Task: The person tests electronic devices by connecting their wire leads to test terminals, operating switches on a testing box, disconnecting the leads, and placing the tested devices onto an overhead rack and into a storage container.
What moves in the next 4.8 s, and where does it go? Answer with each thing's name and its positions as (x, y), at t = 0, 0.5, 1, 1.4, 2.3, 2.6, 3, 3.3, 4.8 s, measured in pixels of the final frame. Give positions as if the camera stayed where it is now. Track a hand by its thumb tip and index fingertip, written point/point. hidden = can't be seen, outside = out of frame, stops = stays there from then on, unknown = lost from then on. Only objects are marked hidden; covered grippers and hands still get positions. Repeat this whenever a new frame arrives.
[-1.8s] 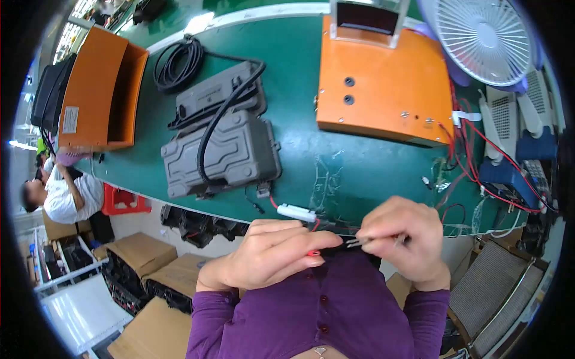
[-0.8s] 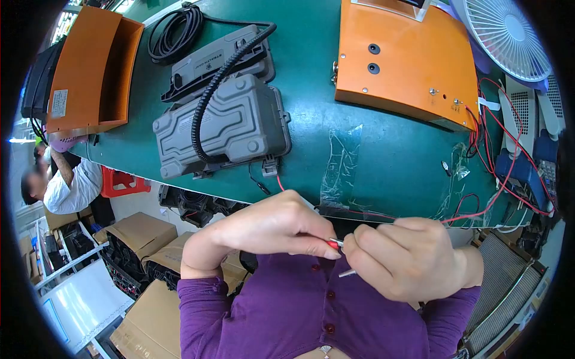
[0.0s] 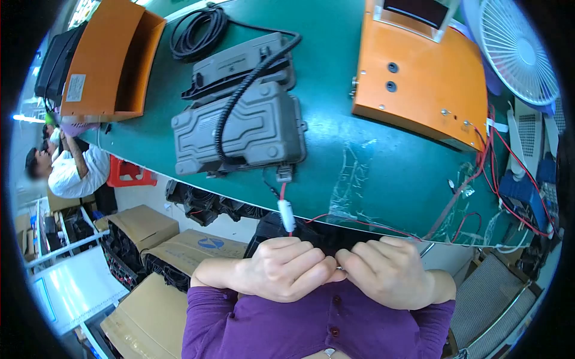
gray battery box with cable and wire leads: (237, 121) (237, 121) (237, 121) (248, 116) (254, 118) (254, 118) (254, 118) (253, 117) (270, 126)
red alligator clip test lead: (346, 268) (337, 269) (361, 247) (354, 235) (377, 219) stops
black alligator clip test lead with pale sleeve: (426, 250) (405, 224) (376, 192) (366, 196) (339, 203) (344, 199) (365, 208) stops
left hand: (336, 272)/(321, 263) (298, 276)/(290, 258) (246, 202)/(250, 193) (299, 192)/(297, 181) (313, 198)/(320, 176) (316, 198)/(328, 176) (260, 231)/(263, 222) (319, 219)/(318, 204) (258, 189)/(251, 180)
right hand: (347, 268)/(355, 264) (339, 268)/(335, 272) (383, 192)/(363, 212) (361, 194)/(345, 197) (336, 203)/(345, 199) (338, 194)/(349, 194) (375, 203)/(377, 155) (285, 161)/(264, 98) (283, 188)/(267, 181)

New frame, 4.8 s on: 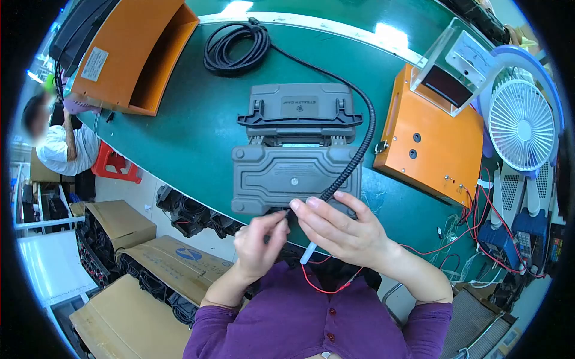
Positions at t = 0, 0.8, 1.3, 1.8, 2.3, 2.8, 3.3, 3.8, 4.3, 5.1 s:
gray battery box with cable and wire leads: (296, 163) (288, 158) (280, 153) (299, 143) (289, 143) (299, 147) (309, 152) (287, 155) (300, 165) (285, 144)
left hand: (284, 222)/(280, 214) (277, 217)/(285, 204) (269, 216)/(277, 200) (289, 230)/(288, 208) (292, 230)/(279, 208) (294, 235)/(310, 220) (303, 247)/(330, 251) (274, 219)/(290, 209) (277, 221)/(298, 215) (272, 210)/(292, 195)
right hand: (314, 226)/(302, 219) (357, 239)/(352, 230) (465, 197)/(467, 189) (465, 198)/(468, 193) (467, 193)/(468, 191) (467, 193)/(468, 190) (469, 194)/(468, 191) (463, 195)/(468, 186) (450, 205)/(463, 186) (464, 195)/(467, 185)

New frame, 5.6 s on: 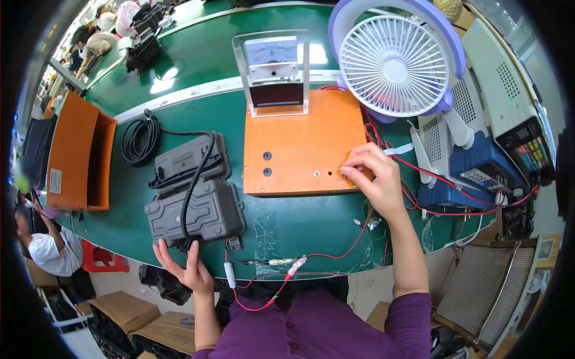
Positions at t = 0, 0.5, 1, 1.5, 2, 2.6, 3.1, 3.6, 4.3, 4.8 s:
gray battery box with cable and wire leads: (193, 201) (202, 201) (207, 201) (205, 201) (202, 203) (203, 203) (201, 200) (204, 201) stops
left hand: (190, 256)/(194, 241) (202, 264)/(194, 242) (206, 257)/(195, 245) (206, 256)/(194, 244) (205, 264)/(194, 248) (201, 260)/(189, 247) (204, 261)/(191, 247) stops
right hand: (344, 170)/(349, 166) (348, 176)/(352, 173) (344, 183)/(353, 175) (335, 200)/(349, 176) (489, 167)/(517, 168) (490, 169)/(514, 171) (364, 179)/(371, 167) (346, 180)/(352, 173) stops

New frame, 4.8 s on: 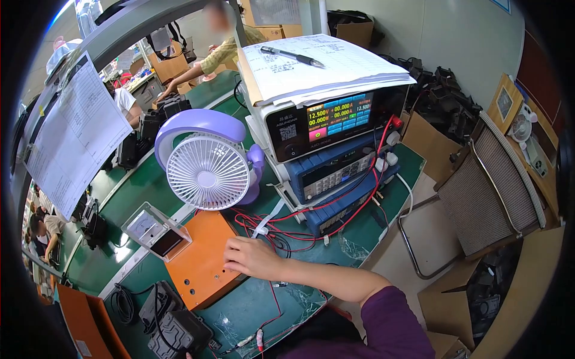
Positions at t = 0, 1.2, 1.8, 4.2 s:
right hand: (227, 267)/(231, 261) (238, 279)/(229, 265) (237, 276)/(229, 263) (238, 282)/(229, 263)

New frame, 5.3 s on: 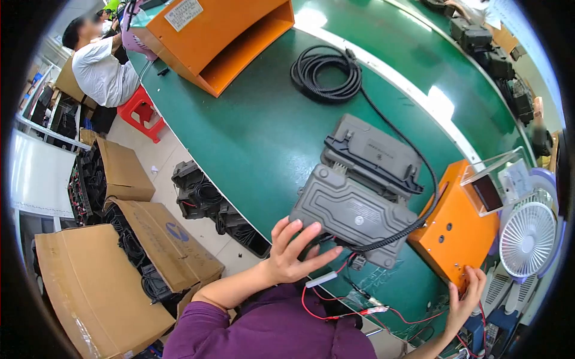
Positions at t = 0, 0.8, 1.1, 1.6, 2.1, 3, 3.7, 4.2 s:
gray battery box with cable and wire leads: (359, 203) (357, 208) (352, 213) (351, 207) (364, 199) (359, 200) stops
black alligator clip test lead with pale sleeve: (374, 302) (374, 302) (374, 302) (374, 302) (361, 282) (374, 293) (362, 284) (373, 302)
left hand: (312, 246)/(338, 248) (314, 248)/(338, 250) (314, 251)/(335, 252) (314, 243)/(319, 240) (322, 249)/(309, 246) (359, 291)/(373, 284) (356, 281)/(369, 274) (351, 327)/(362, 312)
right hand: (452, 289)/(467, 271) (460, 283)/(467, 276) (465, 277)/(467, 278) (465, 279)/(467, 277) (357, 295)/(362, 291) (379, 308)/(384, 297) (377, 293)/(383, 290) (422, 310)/(433, 304)

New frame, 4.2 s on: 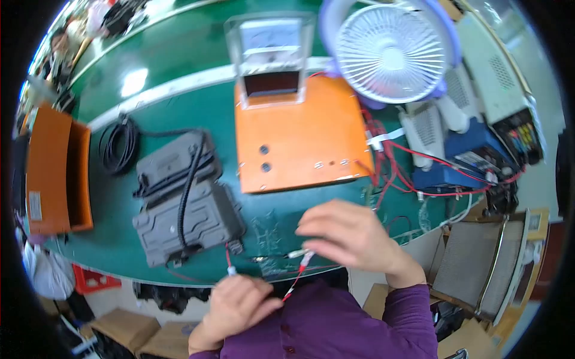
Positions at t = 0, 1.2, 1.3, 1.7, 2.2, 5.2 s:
gray battery box with cable and wire leads: (184, 211) (184, 211) (184, 211) (184, 211) (183, 207) (201, 207)
left hand: (278, 300)/(268, 285) (266, 298)/(263, 295) (267, 298)/(264, 296) (230, 299)/(227, 292) (170, 263)/(166, 260) (190, 263)/(188, 250)
right hand: (306, 245)/(307, 232) (285, 300)/(288, 290) (285, 300)/(289, 289) (332, 263)/(326, 247) (352, 165)/(352, 157) (434, 219)/(445, 215)

